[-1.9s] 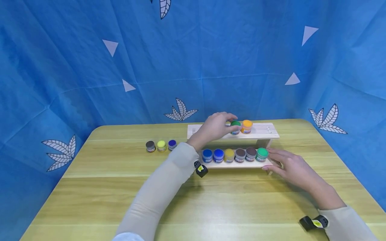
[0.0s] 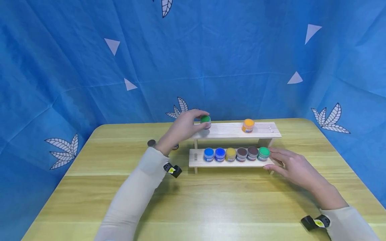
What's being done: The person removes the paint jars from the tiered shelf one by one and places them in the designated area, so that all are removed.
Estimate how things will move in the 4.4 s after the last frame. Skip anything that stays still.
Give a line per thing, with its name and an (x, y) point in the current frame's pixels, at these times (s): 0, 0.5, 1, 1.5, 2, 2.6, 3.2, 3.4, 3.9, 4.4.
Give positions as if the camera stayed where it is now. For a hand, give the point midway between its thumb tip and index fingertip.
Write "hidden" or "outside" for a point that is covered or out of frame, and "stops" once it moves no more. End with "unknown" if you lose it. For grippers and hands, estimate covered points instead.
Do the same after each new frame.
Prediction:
dark green paint jar: (206, 122) (191, 123) (178, 124) (168, 128) (156, 132) (144, 135) (138, 138) (137, 140) (138, 145) (139, 146)
left hand: (211, 120) (196, 120) (185, 122) (174, 125) (162, 129) (149, 132) (142, 134) (141, 137) (142, 142) (144, 142)

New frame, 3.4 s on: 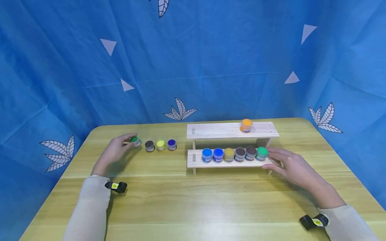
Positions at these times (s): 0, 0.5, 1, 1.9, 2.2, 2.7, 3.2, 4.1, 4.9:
left hand: (139, 138) (140, 143) (142, 143) (143, 142) (143, 137) (155, 130) (174, 126) (216, 125) (240, 121)

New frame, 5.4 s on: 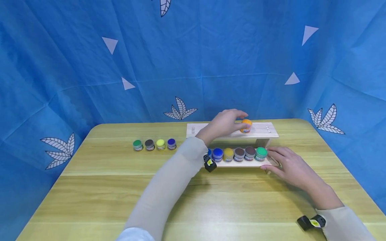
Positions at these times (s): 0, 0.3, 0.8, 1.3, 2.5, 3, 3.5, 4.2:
orange paint jar: (246, 126) (246, 125) (238, 124) (216, 120) (177, 122) (158, 125) (144, 129) (127, 135)
left hand: (250, 121) (251, 123) (242, 122) (221, 118) (183, 121) (165, 124) (150, 128) (132, 132)

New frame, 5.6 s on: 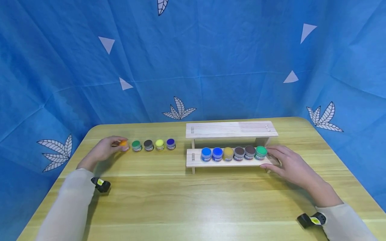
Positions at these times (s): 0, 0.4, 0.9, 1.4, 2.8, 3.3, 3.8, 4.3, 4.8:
left hand: (130, 143) (130, 143) (131, 140) (142, 138) (184, 147) (198, 150) (207, 151) stops

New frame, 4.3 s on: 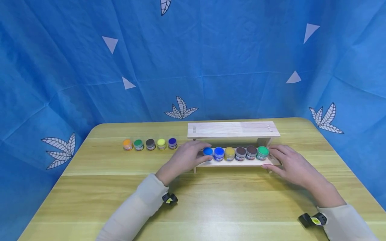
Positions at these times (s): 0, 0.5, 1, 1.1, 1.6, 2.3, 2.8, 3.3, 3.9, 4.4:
light blue paint jar: (207, 154) (205, 154) (192, 155) (189, 155) (177, 154) (174, 154) (172, 156) stops
left hand: (213, 151) (210, 152) (197, 153) (194, 153) (183, 152) (178, 152) (177, 154) (176, 155) (177, 155) (183, 150)

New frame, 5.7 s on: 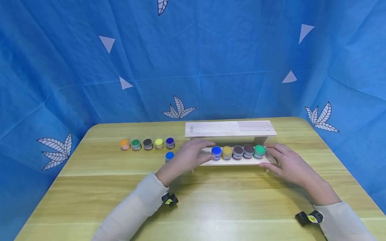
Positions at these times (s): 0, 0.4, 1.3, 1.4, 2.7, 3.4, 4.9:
royal blue paint jar: (216, 153) (216, 153) (216, 153) (215, 153) (175, 149) (158, 150) (157, 158)
left hand: (216, 150) (220, 150) (222, 151) (221, 152) (182, 148) (164, 149) (162, 156)

